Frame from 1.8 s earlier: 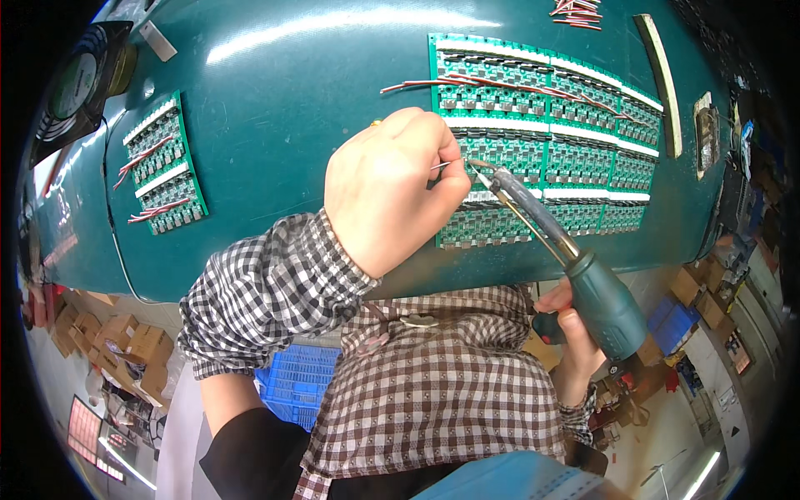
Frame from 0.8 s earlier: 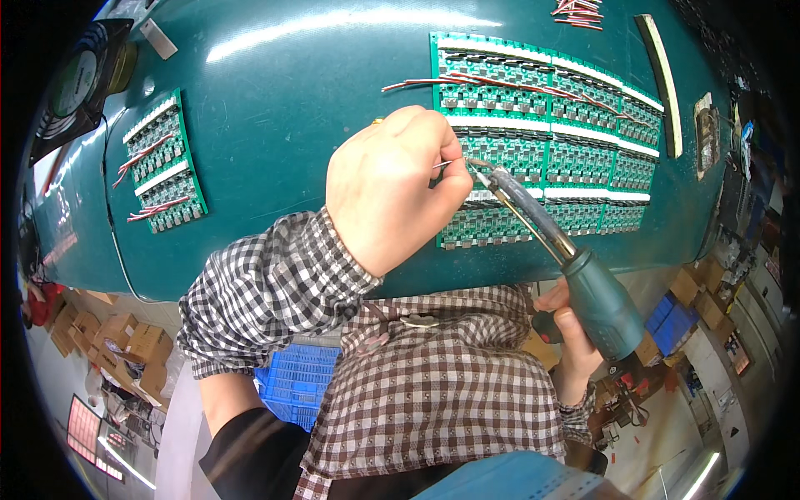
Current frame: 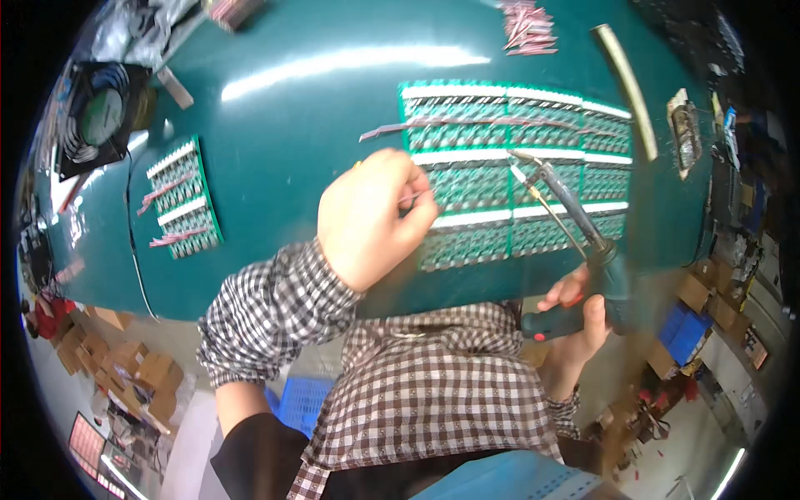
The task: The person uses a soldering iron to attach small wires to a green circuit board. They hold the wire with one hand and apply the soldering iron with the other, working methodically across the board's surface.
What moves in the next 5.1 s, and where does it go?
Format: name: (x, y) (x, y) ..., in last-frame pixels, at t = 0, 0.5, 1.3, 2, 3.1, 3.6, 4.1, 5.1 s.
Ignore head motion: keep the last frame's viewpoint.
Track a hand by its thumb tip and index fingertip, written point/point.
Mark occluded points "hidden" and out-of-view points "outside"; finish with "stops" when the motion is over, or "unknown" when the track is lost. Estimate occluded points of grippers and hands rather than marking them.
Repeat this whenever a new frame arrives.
teal soldering gun: (604, 262) (653, 271) (652, 263) (651, 267) (630, 250) (617, 284) (600, 283) (575, 281)
short red and white wire: (408, 199) (390, 199) (390, 199) (390, 199) hidden hidden hidden hidden
short red and white wire: hidden hidden (361, 51) (387, 94) (474, 224) (380, 191) (417, 198) (420, 192)
left hand: (418, 202)/(415, 187) (492, 43)/(478, 29) (343, 57)/(330, 49) (441, 97)/(427, 88) (458, 238)/(451, 224) (401, 185)/(391, 179) (423, 192)/(417, 189) (423, 187)/(420, 183)
right hand: (597, 301)/(581, 270) (651, 300)/(626, 272) (644, 290)/(621, 260) (648, 301)/(620, 266) (610, 286)/(597, 247) (593, 329)/(596, 268) (583, 325)/(576, 278) (555, 321)/(550, 298)

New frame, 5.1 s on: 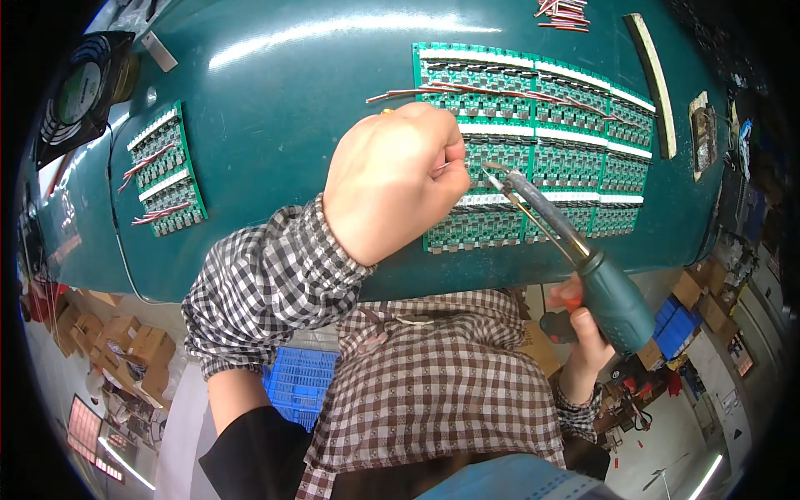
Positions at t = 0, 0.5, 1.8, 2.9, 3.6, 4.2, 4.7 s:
right hand: (577, 313)/(569, 286) (556, 315)/(581, 263) (546, 316)/(577, 267) (551, 317)/(584, 268) (548, 321)/(576, 270) (547, 316)/(566, 280) (547, 314)/(561, 283)

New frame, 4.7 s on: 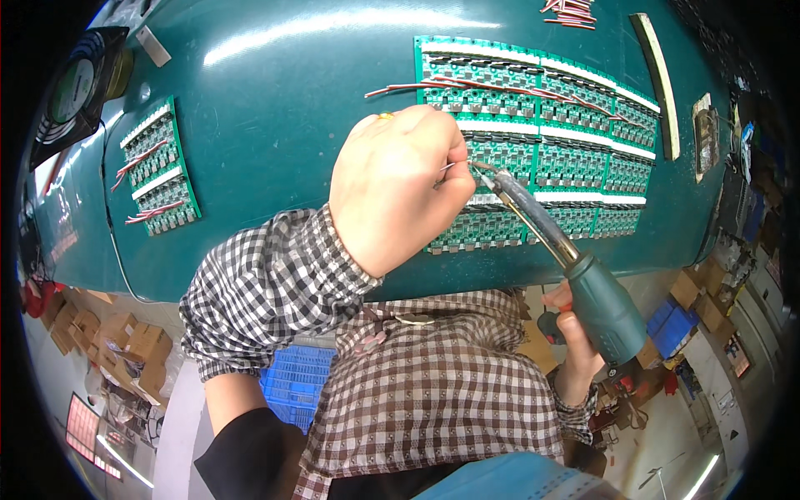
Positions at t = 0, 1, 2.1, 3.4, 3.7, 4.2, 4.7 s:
teal soldering gun: (586, 275) (592, 279) (587, 277) (590, 278) (608, 277) (654, 267) (660, 276)
left hand: (446, 164)/(446, 162) (444, 162)/(444, 159) (447, 167)/(448, 165) (447, 165)/(450, 162) (447, 166)/(448, 164) (412, 128)/(413, 94) (512, 3)/outside
right hand: (547, 317)/(562, 285) (557, 322)/(580, 274) (546, 321)/(566, 283) (551, 319)/(566, 286) (585, 319)/(576, 289) (645, 301)/(624, 264) (653, 307)/(633, 274)

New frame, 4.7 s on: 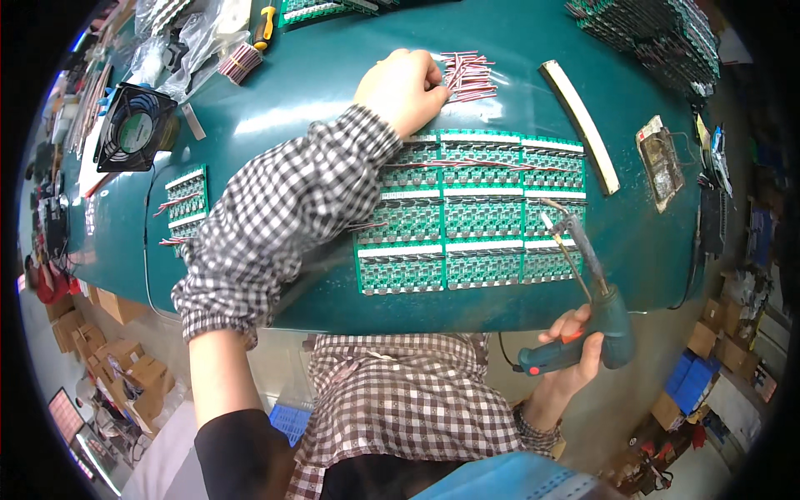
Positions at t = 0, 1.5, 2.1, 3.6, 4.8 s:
teal soldering gun: (608, 306) (550, 226) (541, 236) (560, 308) (529, 303)
short red and white wire: hidden (467, 289) (462, 283) (396, 225) (402, 223)
left hand: (440, 92)/(428, 81) (439, 292)/(445, 292) (450, 289)/(448, 273) (399, 221)/(395, 219) (401, 220)/(398, 218)
right hand: (602, 337)/(580, 310) (485, 279)/(513, 238) (480, 282)/(506, 244) (539, 340)/(540, 306) (504, 337)/(512, 312)

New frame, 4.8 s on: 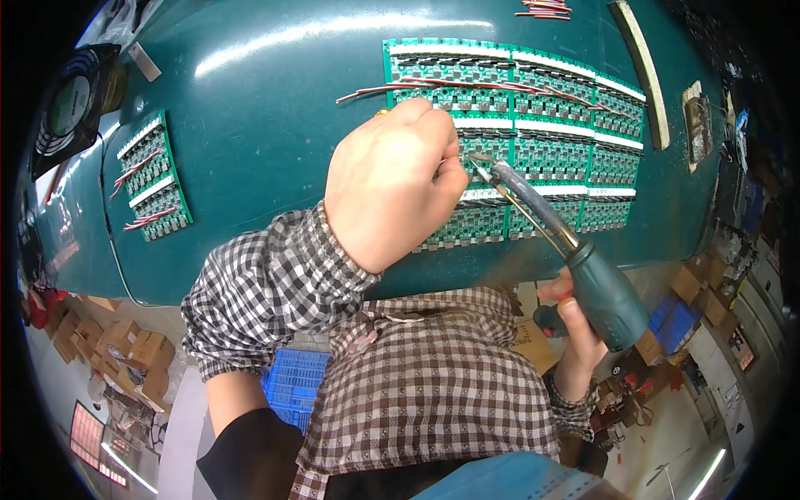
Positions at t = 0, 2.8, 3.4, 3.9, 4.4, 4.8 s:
right hand: (561, 302)/(564, 271) (541, 307)/(570, 267) (541, 305)/(564, 272) (543, 306)/(566, 274) (546, 307)/(567, 272) (540, 308)/(562, 275)

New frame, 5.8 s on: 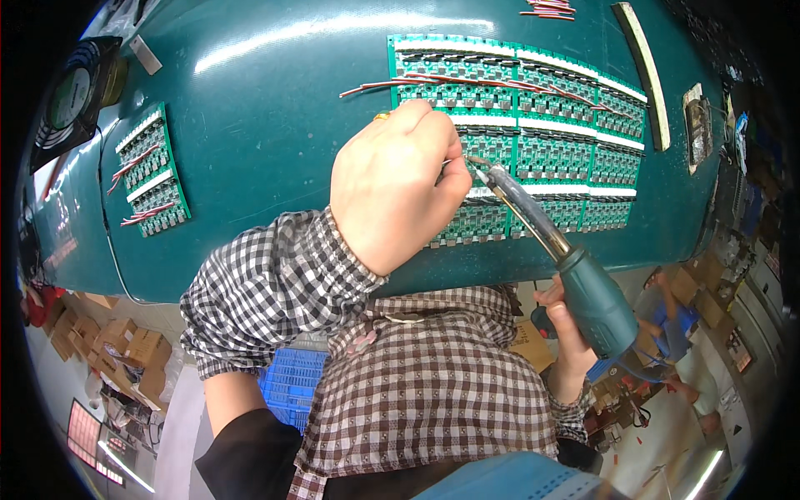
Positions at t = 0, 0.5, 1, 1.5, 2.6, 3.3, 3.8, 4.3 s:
teal soldering gun: (578, 267) (588, 270) (622, 262) (635, 260) (657, 249) (660, 248) (659, 240) (658, 249)
short red and white wire: (445, 162) (444, 163) (440, 163) hidden (426, 161) (426, 161) hidden hidden
left hand: (442, 156)/(443, 153) (444, 157)/(442, 155) (443, 159)/(441, 157) (556, 193)/(552, 162) (421, 198)/(437, 177) (429, 229)/(447, 190) (426, 212)/(444, 169) (423, 205)/(445, 170)
right hand: (537, 305)/(558, 277) (551, 307)/(577, 266) (608, 294)/(591, 265) (630, 297)/(599, 261) (655, 275)/(629, 250) stops

